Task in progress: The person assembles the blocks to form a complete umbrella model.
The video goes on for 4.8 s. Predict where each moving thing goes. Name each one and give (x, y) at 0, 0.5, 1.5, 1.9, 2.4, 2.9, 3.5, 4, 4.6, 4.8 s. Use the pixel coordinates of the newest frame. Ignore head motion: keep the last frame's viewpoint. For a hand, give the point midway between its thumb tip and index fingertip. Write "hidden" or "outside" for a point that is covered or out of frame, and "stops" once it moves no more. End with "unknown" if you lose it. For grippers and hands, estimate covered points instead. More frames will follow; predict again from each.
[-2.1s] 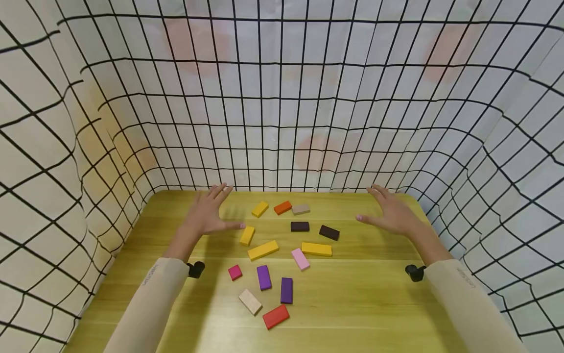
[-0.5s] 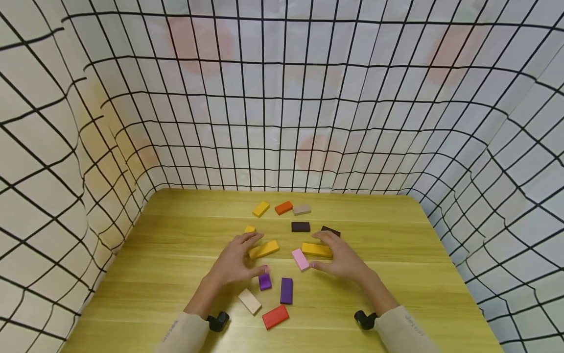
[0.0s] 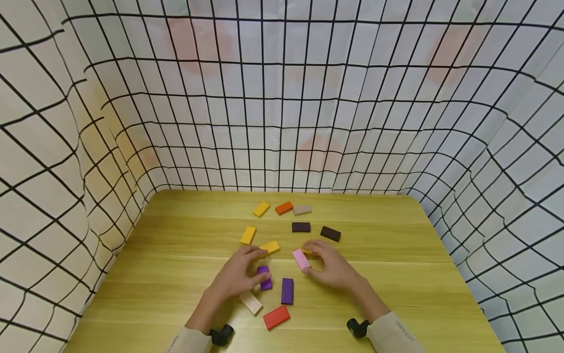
light pink block: (301, 260) (301, 259) (296, 255) (294, 253) (292, 251) (290, 248) stops
bright purple block: (265, 278) (265, 278) (264, 277) (264, 277) (265, 275) (265, 274) (276, 265) (282, 266) (288, 265) (288, 264)
left hand: (273, 263) (275, 273) (272, 277) (272, 277) (272, 275) (272, 275) (282, 264) (288, 264) (291, 261) (291, 261)
right hand: (306, 258) (304, 260) (298, 254) (297, 252) (296, 251) (295, 248) (294, 246) stops

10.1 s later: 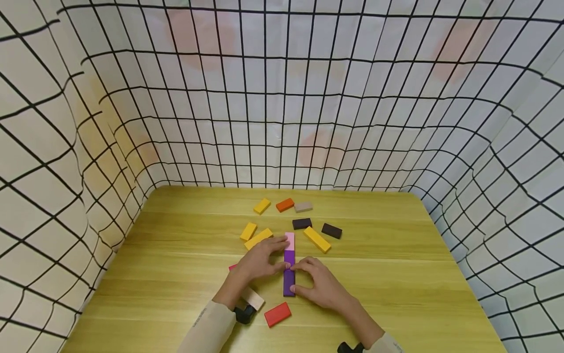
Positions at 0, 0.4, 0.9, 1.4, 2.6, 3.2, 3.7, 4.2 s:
long yellow block: (317, 239) (317, 239) (317, 239) (317, 239) (312, 235) (303, 229) (298, 227) (297, 229)
left hand: (294, 253) (294, 264) stops
right hand: (294, 278) (294, 276) (295, 274) (309, 250) (312, 233) (305, 227) stops

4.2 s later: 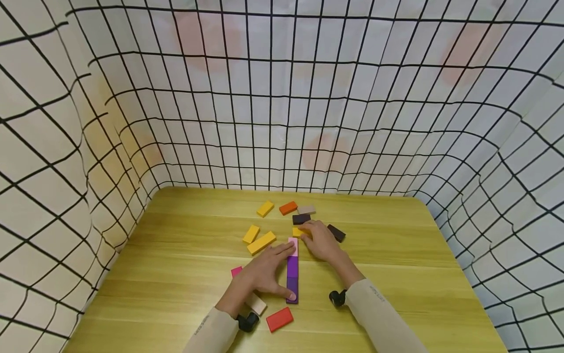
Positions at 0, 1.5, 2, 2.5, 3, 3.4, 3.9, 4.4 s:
right hand: (304, 231) (303, 233) (300, 240) (296, 256) stops

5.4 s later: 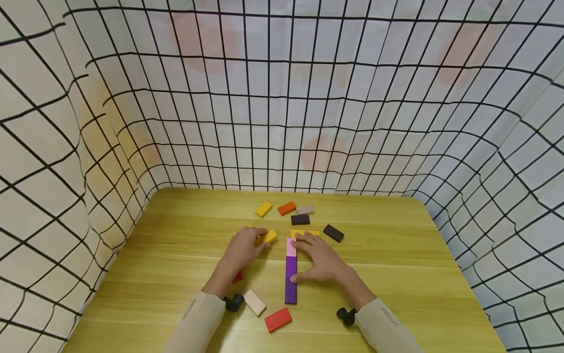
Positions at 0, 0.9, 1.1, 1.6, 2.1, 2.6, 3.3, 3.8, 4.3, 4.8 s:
long yellow block: (267, 238) (276, 231) (278, 232) (280, 234) (281, 234) (282, 234) (281, 234) stops
left hand: (273, 238) (283, 231) (285, 232) (287, 233) (288, 233) (289, 232) (293, 242) (297, 257) unknown

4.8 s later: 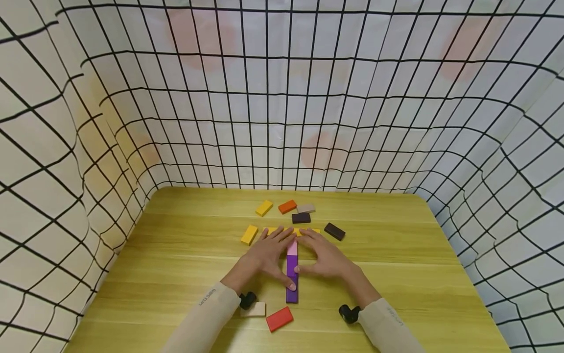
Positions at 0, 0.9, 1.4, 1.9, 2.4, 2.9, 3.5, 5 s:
right hand: (299, 252) (333, 232) (334, 235) (333, 231) (327, 228) stops

